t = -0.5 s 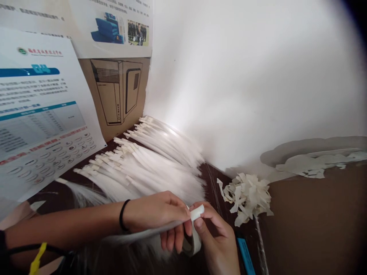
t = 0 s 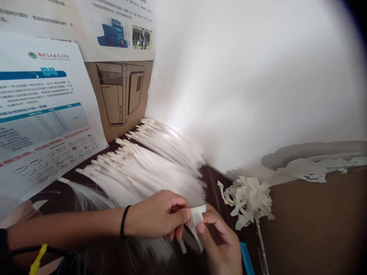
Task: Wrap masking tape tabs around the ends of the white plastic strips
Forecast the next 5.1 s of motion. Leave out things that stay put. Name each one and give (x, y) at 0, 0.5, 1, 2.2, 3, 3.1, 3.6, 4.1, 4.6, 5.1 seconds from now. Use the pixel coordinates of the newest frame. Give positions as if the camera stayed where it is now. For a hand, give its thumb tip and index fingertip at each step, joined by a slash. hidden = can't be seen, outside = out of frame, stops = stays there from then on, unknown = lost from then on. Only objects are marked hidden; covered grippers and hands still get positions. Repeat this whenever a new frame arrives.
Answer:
bundle of white plastic strips: (194, 212) (194, 210) (202, 232) (199, 218) (201, 211) (202, 210) (204, 229) (204, 227) (200, 210) (201, 210)
roll of masking tape: (193, 234) (191, 234) (189, 219) (194, 248) (197, 239) (199, 227) (200, 225) (207, 235) (198, 231) (200, 233)
left hand: (195, 218)/(187, 228) (191, 211)/(180, 224) (214, 235)/(190, 252) (205, 218)/(193, 232) (207, 218)/(190, 229) (211, 216)/(191, 228) (209, 236)/(192, 249) (213, 221)/(197, 250) (210, 217)/(184, 232) (208, 216)/(185, 230)
right hand: (197, 223)/(196, 228) (198, 226)/(197, 229) (199, 224)/(200, 229) (201, 221)/(199, 213) (201, 213)/(197, 215) (198, 216)/(196, 216) (200, 219)/(196, 225) (204, 223)/(199, 217) (197, 211)/(190, 218) (198, 212)/(192, 216)

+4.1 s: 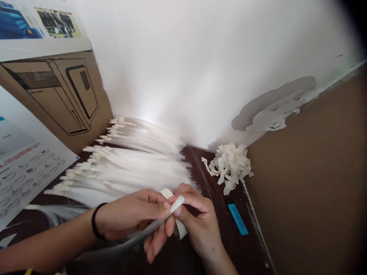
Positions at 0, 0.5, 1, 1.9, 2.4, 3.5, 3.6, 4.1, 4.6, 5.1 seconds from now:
bundle of white plastic strips: (172, 209) (172, 194) (172, 194) (171, 192) (171, 193) stops
roll of masking tape: (175, 215) (174, 215) (175, 216) (185, 207) (185, 208) (182, 211) (182, 209) (181, 212) (174, 217) (171, 218)
left hand: (177, 201)/(169, 233) (176, 198)/(160, 221) (174, 197)/(160, 218) (176, 195)/(164, 218) (174, 195)/(164, 219) (173, 197)/(165, 219) (172, 197)/(164, 219) (171, 198)/(163, 221) (172, 198)/(163, 220) (171, 199)/(167, 219)
right hand: (172, 206)/(166, 201) (170, 196)/(166, 204) (170, 196)/(167, 202) (175, 195)/(174, 189) (176, 196)/(176, 190) (174, 197)/(175, 193) stops

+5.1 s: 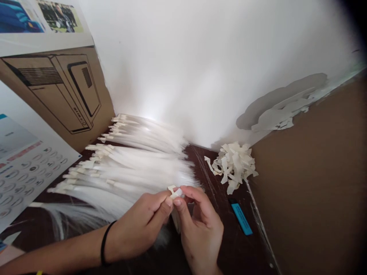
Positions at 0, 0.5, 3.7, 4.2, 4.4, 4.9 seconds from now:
bundle of white plastic strips: (175, 195) (174, 196) (173, 206) (178, 206) (177, 204) (170, 215)
roll of masking tape: (177, 217) (176, 214) hidden (173, 214) (173, 212) (166, 211)
left hand: (176, 198)/(172, 218) (175, 199)/(171, 218) (176, 212)/(165, 228) (175, 215)/(168, 227) (177, 212)/(167, 226) (169, 219)/(162, 231)

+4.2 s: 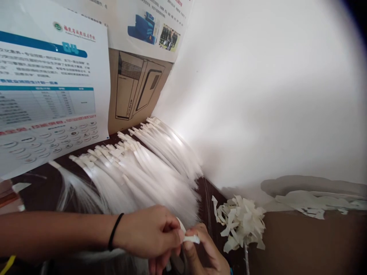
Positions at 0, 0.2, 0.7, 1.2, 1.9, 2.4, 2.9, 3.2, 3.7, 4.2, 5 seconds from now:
bundle of white plastic strips: (189, 238) (190, 236) (186, 247) (188, 228) (191, 231) (196, 242) (197, 218) (197, 193) (190, 223) (194, 219) (199, 221)
roll of masking tape: (179, 243) (179, 241) (178, 237) (176, 250) (180, 246) (183, 264) (178, 253) (207, 267) (202, 256) (211, 245) (211, 254)
left hand: (186, 247)/(176, 257) (192, 247)/(175, 256) (193, 256)/(174, 262) (190, 234)/(170, 241) (195, 235)/(183, 241) (193, 249)/(183, 253) outside (196, 204)/(182, 212) (209, 223)/(196, 234) (202, 228)/(186, 229) (207, 225)/(190, 228)
right hand: (185, 242)/(183, 242) (185, 240)/(185, 233) (187, 244)/(189, 234) (188, 238)/(189, 230) (191, 235)/(187, 237) (192, 241)/(187, 249) (190, 238)/(186, 245) (228, 242)/(222, 238) (223, 227)/(209, 225) (207, 219)/(192, 222) (202, 223)/(196, 224)

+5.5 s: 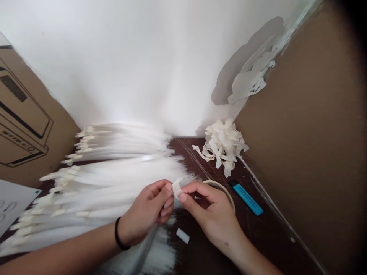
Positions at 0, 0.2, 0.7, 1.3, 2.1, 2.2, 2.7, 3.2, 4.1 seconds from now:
bundle of white plastic strips: (176, 189) (176, 192) (175, 195) (176, 198) (178, 196) (176, 199) (169, 201) (168, 207) (169, 207)
left hand: (178, 184)/(170, 200) (179, 186)/(176, 199) (178, 185)/(178, 197) (180, 188)/(179, 202) (180, 191)/(177, 206) (181, 193)/(179, 207) (178, 210)/(180, 208) (175, 215)/(182, 210) (184, 216)/(179, 214)
right hand: (180, 193)/(179, 198) (179, 199)/(178, 203) (179, 203)/(178, 213) (179, 207)/(177, 216) (192, 196)/(180, 181) (187, 202)/(175, 194) (171, 221)/(160, 218) (184, 209)/(170, 204) (177, 214)/(169, 212)

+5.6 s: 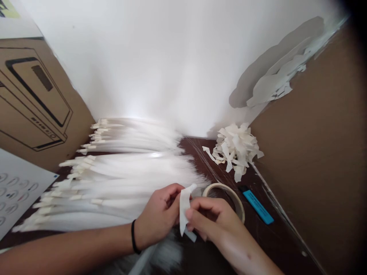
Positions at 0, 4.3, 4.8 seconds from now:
bundle of white plastic strips: (184, 196) (196, 202) (197, 204)
left hand: (192, 197)/(189, 203) (197, 196)/(190, 223) (197, 205)/(193, 225)
right hand: (182, 213)/(188, 230) (204, 207)/(206, 204) (201, 207)/(208, 202)

